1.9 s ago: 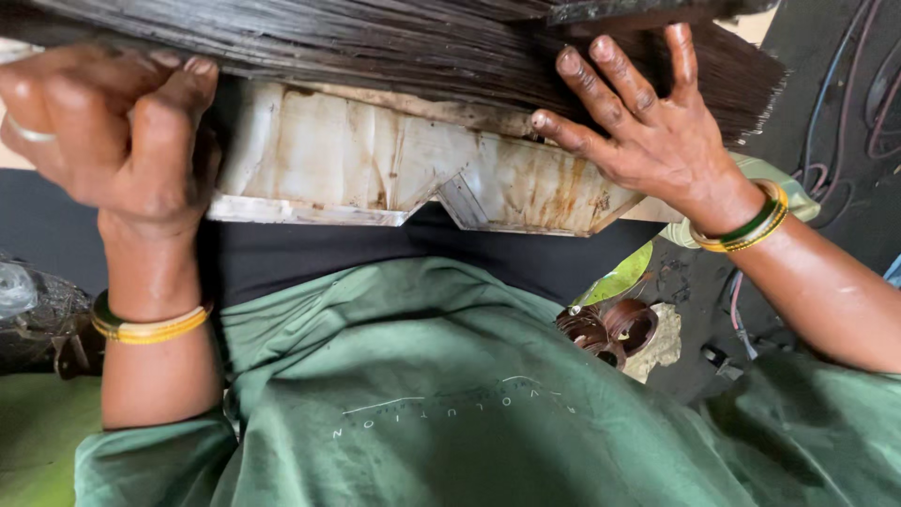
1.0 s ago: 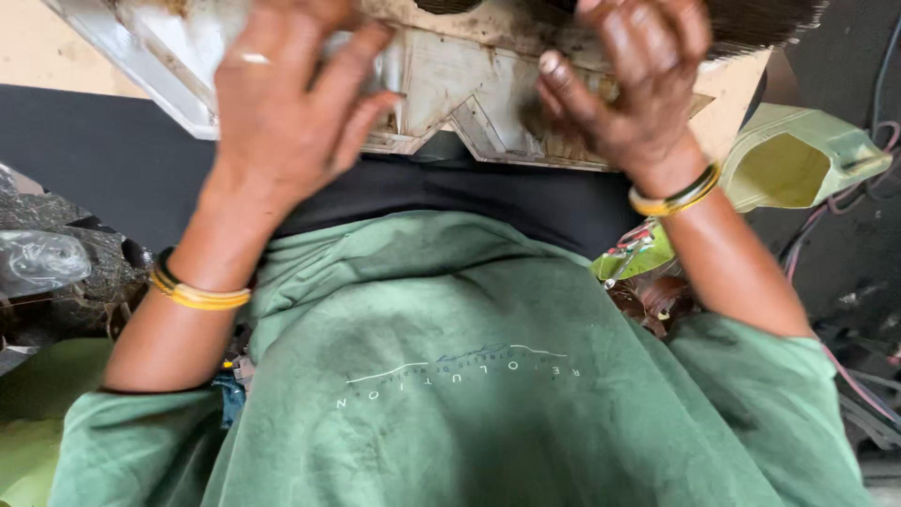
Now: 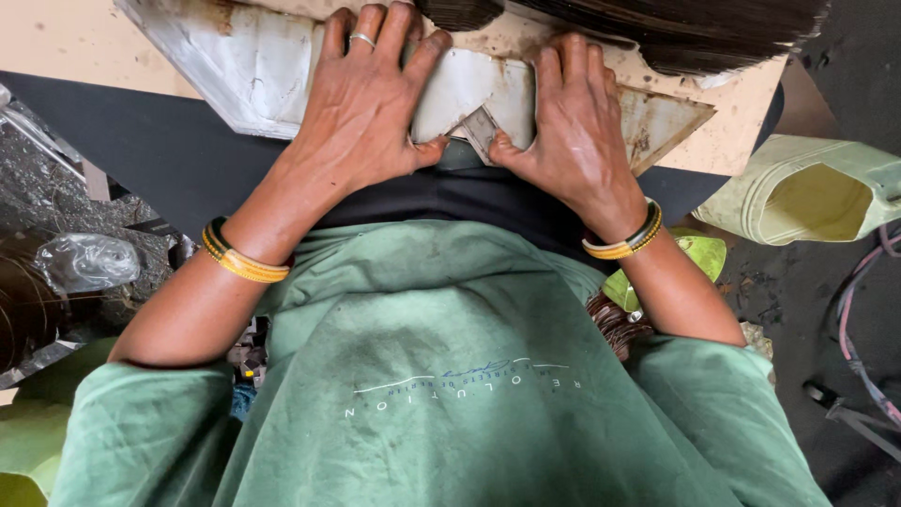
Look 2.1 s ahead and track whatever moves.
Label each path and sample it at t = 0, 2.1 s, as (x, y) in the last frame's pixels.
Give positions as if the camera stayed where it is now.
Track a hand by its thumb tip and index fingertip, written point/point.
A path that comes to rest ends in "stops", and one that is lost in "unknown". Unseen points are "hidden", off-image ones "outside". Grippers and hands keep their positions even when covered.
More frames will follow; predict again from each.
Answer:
notched grey metal sheets: (465, 85) (368, 108)
left hand: (441, 146)/(437, 32) (84, 46)/(27, 33)
right hand: (494, 138)/(543, 57) (521, 94)/(539, 95)

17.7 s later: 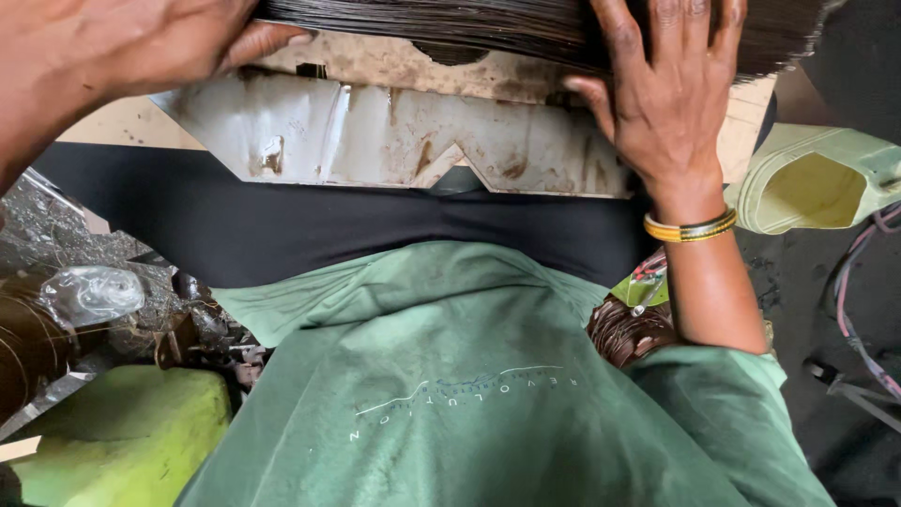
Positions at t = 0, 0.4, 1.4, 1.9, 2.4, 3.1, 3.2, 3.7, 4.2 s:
notched grey metal sheets: (448, 127) (448, 127) (448, 127) (448, 127) (448, 127) (453, 121) (456, 122) (462, 113) (484, 147)
right hand: (587, 90)/(616, 6) (598, 67)/(563, 35) (576, 60)/outside (588, 95)/(595, 49) (573, 101)/(579, 48) (482, 173)/(504, 89) (482, 171)/(505, 90) (488, 164)/(510, 82) (488, 186)/(547, 111)

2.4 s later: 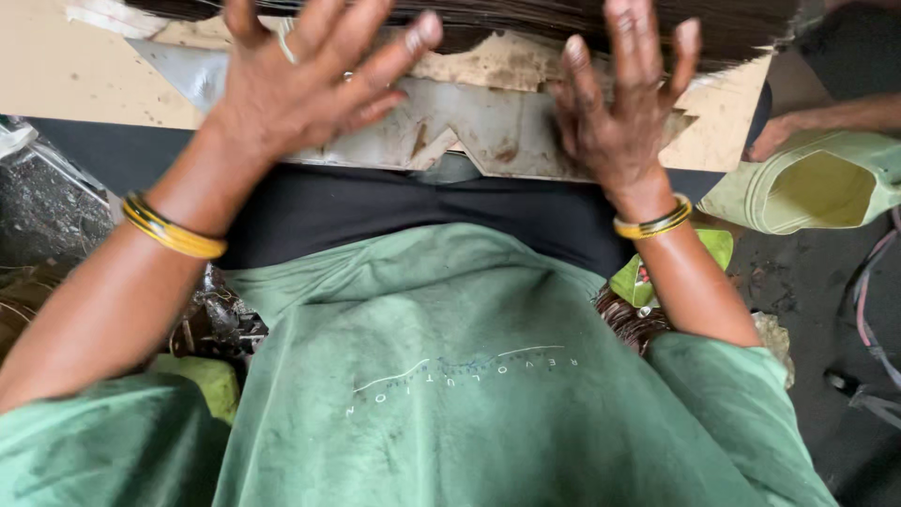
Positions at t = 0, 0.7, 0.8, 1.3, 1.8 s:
notched grey metal sheets: (453, 110) (453, 110) (455, 110) (460, 101) (479, 131)
left hand: (408, 80)/(433, 23) (431, 165)/(424, 65) (431, 166)/(426, 63) (429, 151)/(417, 63) (431, 182)/(440, 75)
right hand: (568, 90)/(569, 36) (481, 161)/(502, 79) (481, 160)/(502, 80) (486, 152)/(507, 72) (484, 170)/(539, 97)

